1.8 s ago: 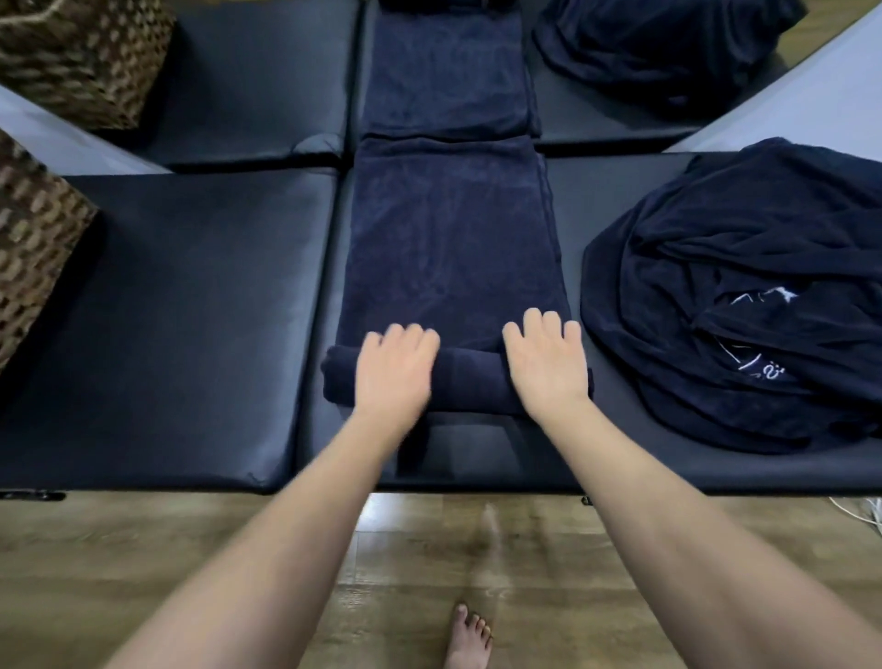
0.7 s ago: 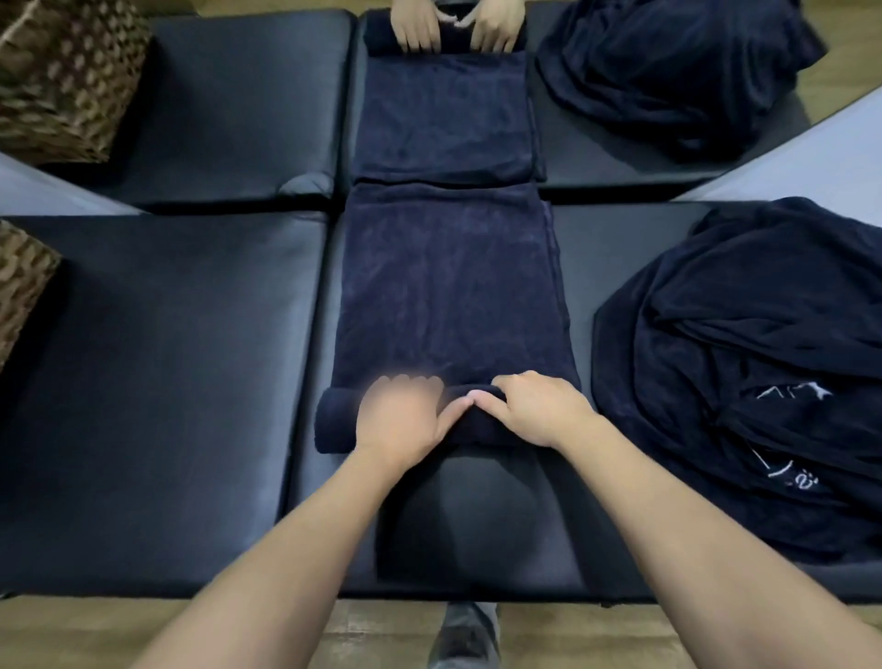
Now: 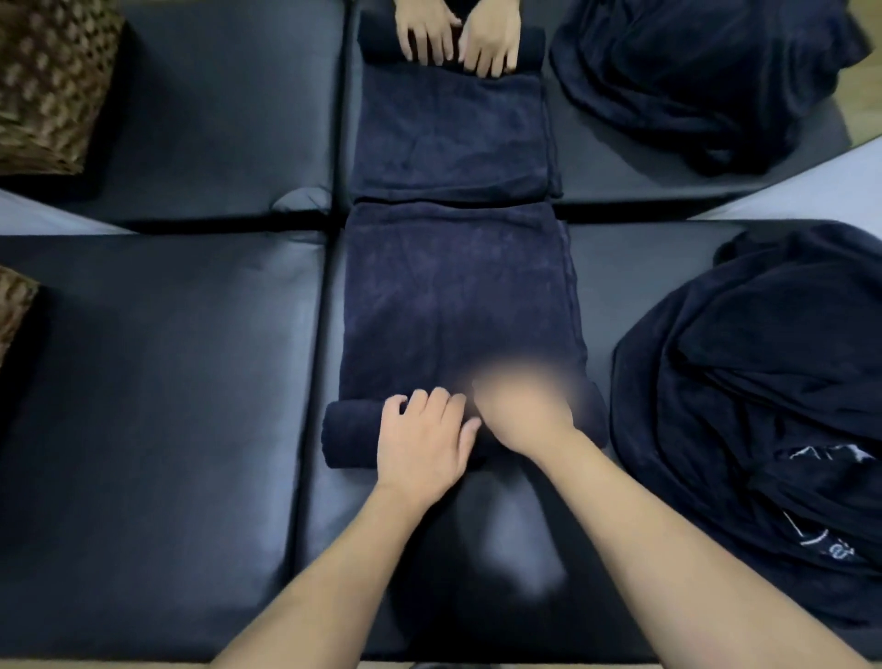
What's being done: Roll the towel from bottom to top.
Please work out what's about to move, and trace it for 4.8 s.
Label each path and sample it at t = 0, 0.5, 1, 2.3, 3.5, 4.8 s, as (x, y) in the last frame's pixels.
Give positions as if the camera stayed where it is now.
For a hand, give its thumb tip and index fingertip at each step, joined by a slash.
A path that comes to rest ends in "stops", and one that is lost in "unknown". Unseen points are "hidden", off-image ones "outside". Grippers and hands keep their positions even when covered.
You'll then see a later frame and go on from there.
navy towel: (462, 359) (466, 340) (464, 317) (466, 359) (471, 350) (471, 400)
left hand: (463, 407)/(447, 412) (459, 351)/(447, 375) (466, 309)/(450, 340) (459, 384)/(451, 367) (454, 322)/(430, 341) (460, 438)/(457, 350)
right hand: (482, 378)/(498, 398) (487, 352)/(506, 380) (485, 346)/(498, 343) (486, 364)/(499, 369) (486, 409)/(507, 328) (493, 429)/(497, 388)

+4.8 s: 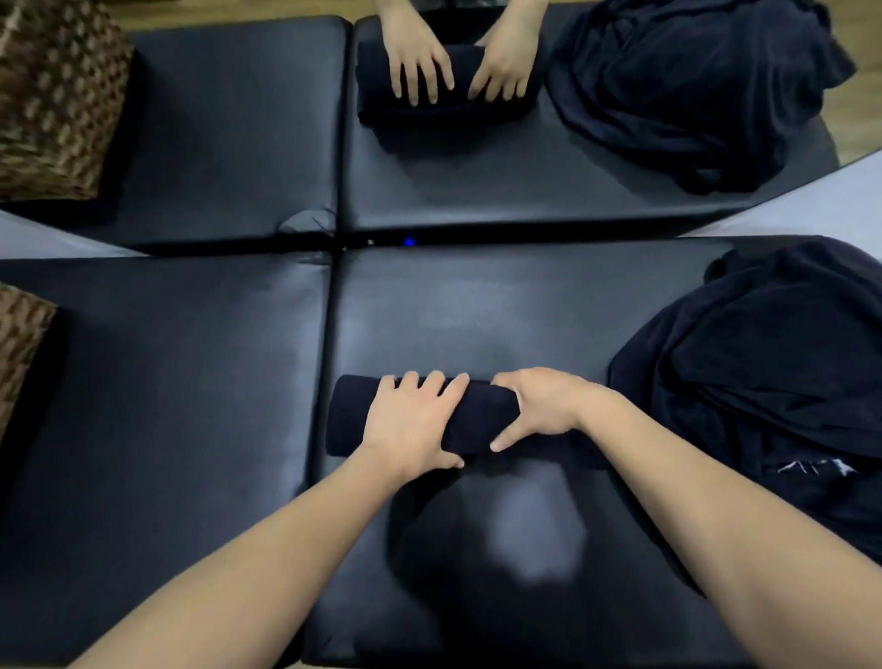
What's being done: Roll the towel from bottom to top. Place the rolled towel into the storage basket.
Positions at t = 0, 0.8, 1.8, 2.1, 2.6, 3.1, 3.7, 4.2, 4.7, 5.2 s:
navy towel: (471, 418) (476, 407) (487, 468) (432, 463) outside outside outside outside outside outside
left hand: (462, 454)/(457, 369) (476, 442)/(455, 386) (450, 439)/(465, 454) (391, 437)/(420, 442) outside outside outside outside outside outside
right hand: (492, 446)/(496, 406) (498, 446)/(506, 362) (478, 456)/(482, 445) (412, 459)/(414, 432) outside outside outside outside outside outside

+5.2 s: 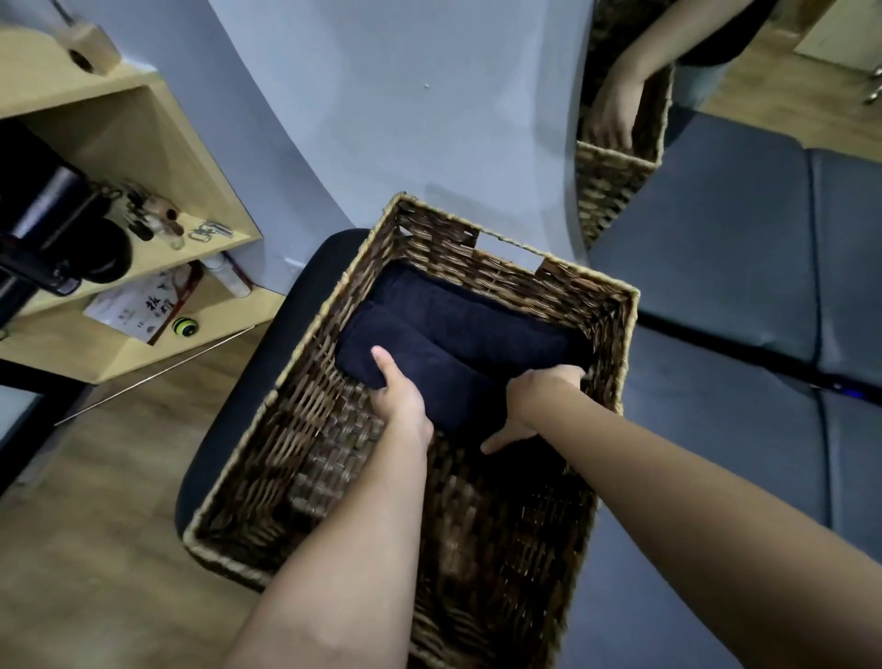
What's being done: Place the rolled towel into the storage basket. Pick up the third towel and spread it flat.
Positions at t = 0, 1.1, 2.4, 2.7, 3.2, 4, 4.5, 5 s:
navy towel: (448, 389) (464, 393) (464, 387) (467, 386) (467, 388) (439, 384) stops
left hand: (372, 339)/(389, 373) (433, 359)/(403, 342) (443, 399)/(417, 332) (441, 395)/(416, 330) (441, 379)/(419, 326) outside outside outside
right hand: (485, 456)/(522, 398) (520, 433)/(537, 384) (530, 416)/(543, 396) (536, 419)/(551, 397) (531, 411)/(546, 385) outside outside outside

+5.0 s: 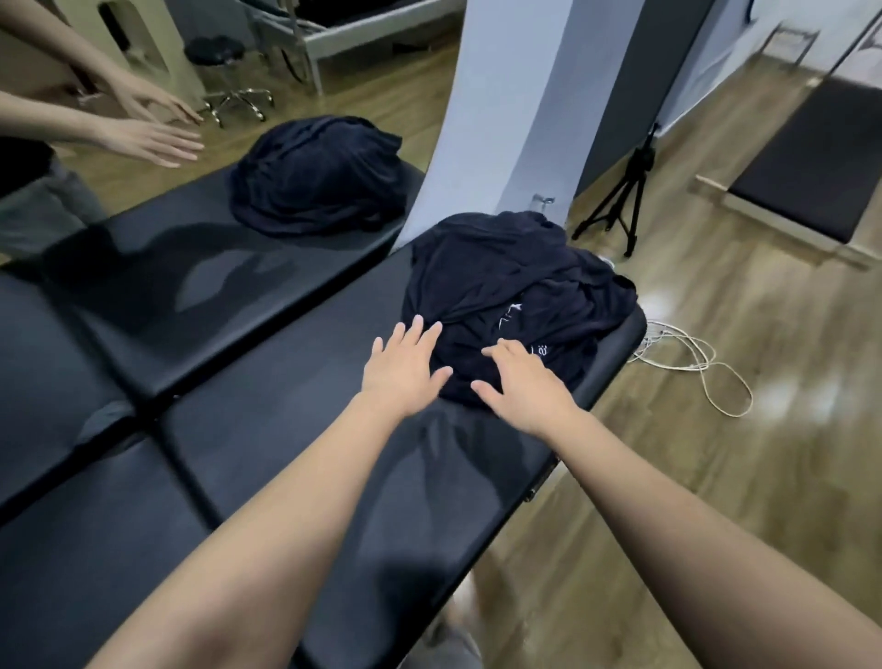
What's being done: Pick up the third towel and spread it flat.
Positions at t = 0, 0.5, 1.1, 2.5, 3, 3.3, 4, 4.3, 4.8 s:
navy towel with white logo: (513, 297) (513, 297) (504, 299) (71, 563) (300, 440) (346, 505) (304, 472) (186, 317) (128, 417)
left hand: (448, 361)/(434, 317) (490, 272)/(465, 253) (486, 238)/(482, 236) outside (77, 476)/(89, 497) (243, 537)/(238, 559) (225, 436)/(205, 430) outside outside
right hand: (478, 377)/(489, 347) (523, 267)/(535, 250) (530, 246)/(540, 243) (41, 390)/(75, 419) (280, 344)/(305, 357) (355, 425)/(373, 421) (300, 380)/(304, 372) (155, 211)/(155, 201) (149, 220)/(171, 239)

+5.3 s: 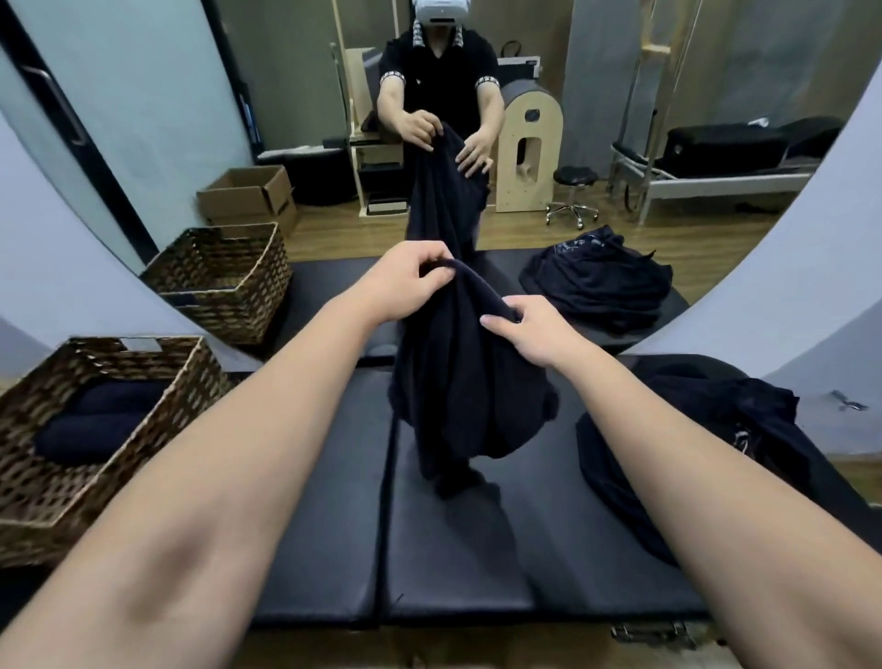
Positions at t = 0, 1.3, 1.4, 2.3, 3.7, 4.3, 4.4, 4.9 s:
navy towel with white logo: (466, 379) (357, 459) (321, 456) (348, 471) (397, 500) (570, 632) (581, 646) (547, 640)
left hand: (446, 274)/(449, 281) (358, 332)/(356, 336) (338, 330)/(330, 337) (289, 323)/(300, 327) (64, 208)/(135, 200) (260, 247)/(316, 218) (269, 246)/(329, 229) (273, 257)/(329, 244)
right hand: (478, 317)/(487, 319) (396, 350)/(410, 366) (389, 332)/(404, 355) (349, 266)/(340, 274) (623, 235)/(603, 262) (752, 395)/(733, 400) (760, 388)/(749, 426) (801, 324)/(782, 404)

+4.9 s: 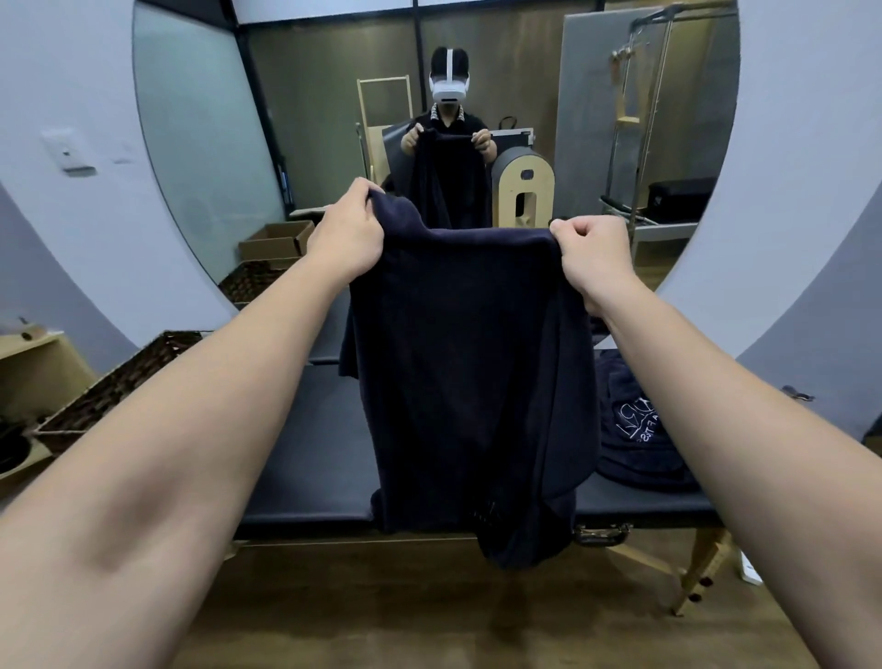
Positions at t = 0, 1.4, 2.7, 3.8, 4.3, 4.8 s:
navy towel with white logo: (475, 379) (436, 356) (461, 385) (462, 298) (365, 275) (363, 289)
left hand: (363, 204)/(382, 204) (313, 199)/(331, 199) (277, 204)/(294, 207) (419, 278)/(399, 284) (373, 201)/(358, 210) (325, 207)/(310, 214)
right hand: (558, 223)/(556, 255) (494, 216)/(503, 227) (595, 194)/(590, 238) (500, 145)/(488, 173) (404, 250)/(426, 247) (396, 205)/(395, 218)

